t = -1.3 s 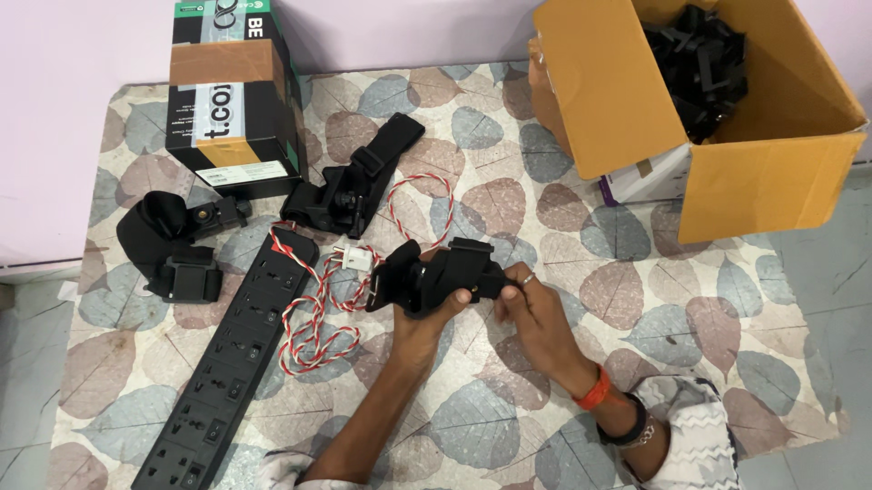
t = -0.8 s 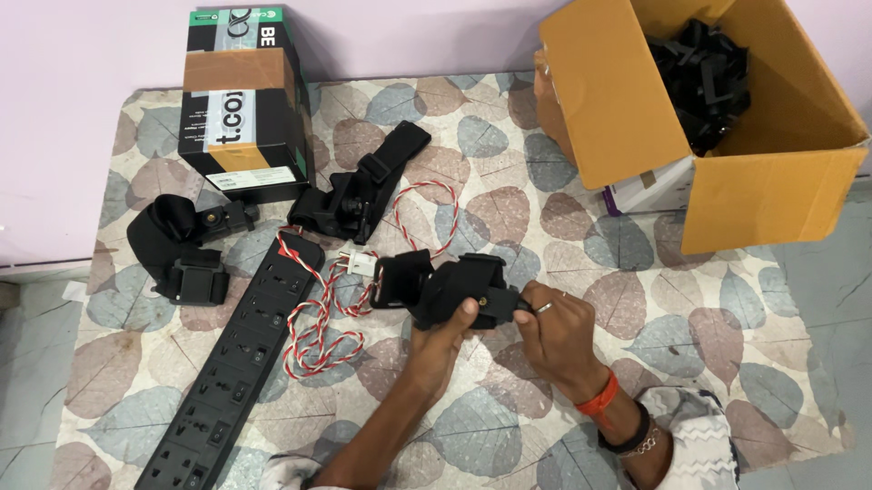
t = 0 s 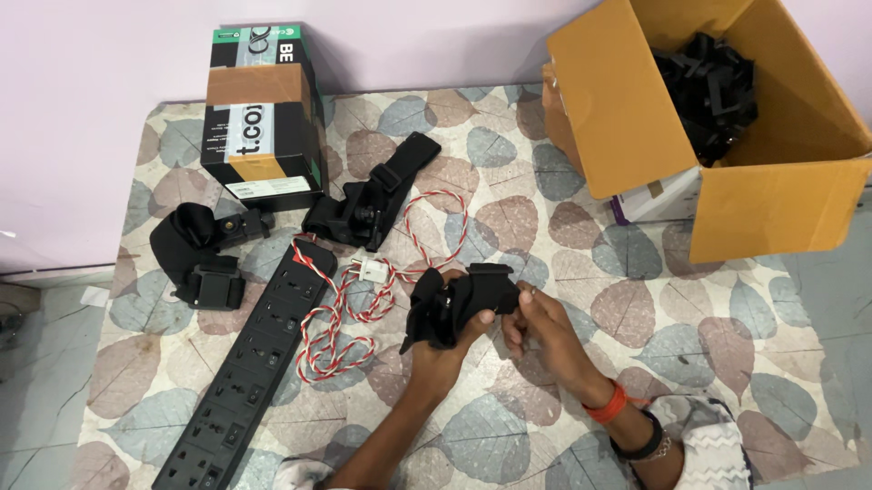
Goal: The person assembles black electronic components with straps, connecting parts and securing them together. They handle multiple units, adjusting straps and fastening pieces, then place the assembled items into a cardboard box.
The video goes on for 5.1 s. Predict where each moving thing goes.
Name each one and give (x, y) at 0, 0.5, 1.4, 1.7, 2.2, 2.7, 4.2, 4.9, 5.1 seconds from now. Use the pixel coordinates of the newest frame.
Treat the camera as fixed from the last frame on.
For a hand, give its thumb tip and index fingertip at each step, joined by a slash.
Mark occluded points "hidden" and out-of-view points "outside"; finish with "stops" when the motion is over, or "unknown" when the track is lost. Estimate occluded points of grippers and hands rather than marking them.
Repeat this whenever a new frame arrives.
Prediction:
black phone mount with strap: (461, 302) (471, 312) (463, 304) (475, 314) (480, 313) (483, 313) (475, 303) (479, 307) (481, 311)
left hand: (491, 317)/(470, 282) (497, 324)/(472, 290) (483, 313)/(482, 299) (499, 326)/(490, 300) (495, 321)/(499, 316) (508, 338)/(503, 318) (496, 316)/(495, 295) (496, 317)/(497, 297) (510, 332)/(500, 300)
right hand: (527, 289)/(505, 312) (534, 292)/(510, 317) (522, 308)/(527, 294) (513, 313)/(516, 306) (509, 324)/(511, 298) (508, 312)/(513, 294) (500, 318)/(499, 298) (505, 314)/(507, 300) (500, 317)/(507, 303)

